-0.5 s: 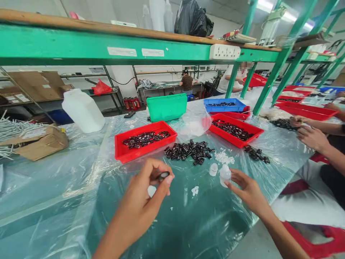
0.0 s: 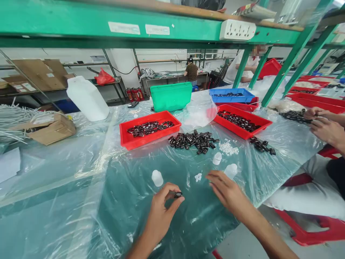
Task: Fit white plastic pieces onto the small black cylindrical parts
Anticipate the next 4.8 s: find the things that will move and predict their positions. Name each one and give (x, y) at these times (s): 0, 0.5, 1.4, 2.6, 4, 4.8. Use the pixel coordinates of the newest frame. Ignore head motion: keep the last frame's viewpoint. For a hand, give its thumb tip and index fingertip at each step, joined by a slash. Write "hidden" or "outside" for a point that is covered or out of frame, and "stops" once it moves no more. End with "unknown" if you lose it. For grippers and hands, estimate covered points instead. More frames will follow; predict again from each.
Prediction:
small black cylindrical part: (177, 194) (178, 206) (178, 205) (157, 188) (153, 186) (150, 189)
tiny white plastic piece: hidden (197, 181) (180, 200) (162, 184) (156, 181) hidden
left hand: (183, 195)/(182, 192) (182, 206)/(181, 207) (182, 204)/(182, 213) (160, 188)/(163, 187) (157, 185)/(160, 185) (157, 186)/(160, 188)
right hand: (210, 184)/(208, 178) (196, 182)/(198, 182) (186, 202)/(178, 200) (167, 180)/(173, 182) (157, 179)/(154, 180) (159, 186)/(152, 182)

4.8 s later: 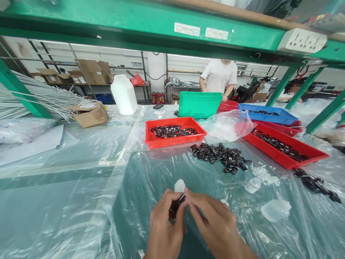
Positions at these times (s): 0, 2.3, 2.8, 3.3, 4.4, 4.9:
small translucent squeeze bottle: (275, 210) (275, 210) (275, 210) (272, 203) (271, 210) (271, 210)
small black cylindrical part: hidden hidden outside (225, 248) hidden hidden
right hand: (193, 201)/(185, 194) (239, 154)/(236, 157) outside (277, 209)/(273, 199) (300, 180)/(304, 178) (335, 201)/(316, 192)

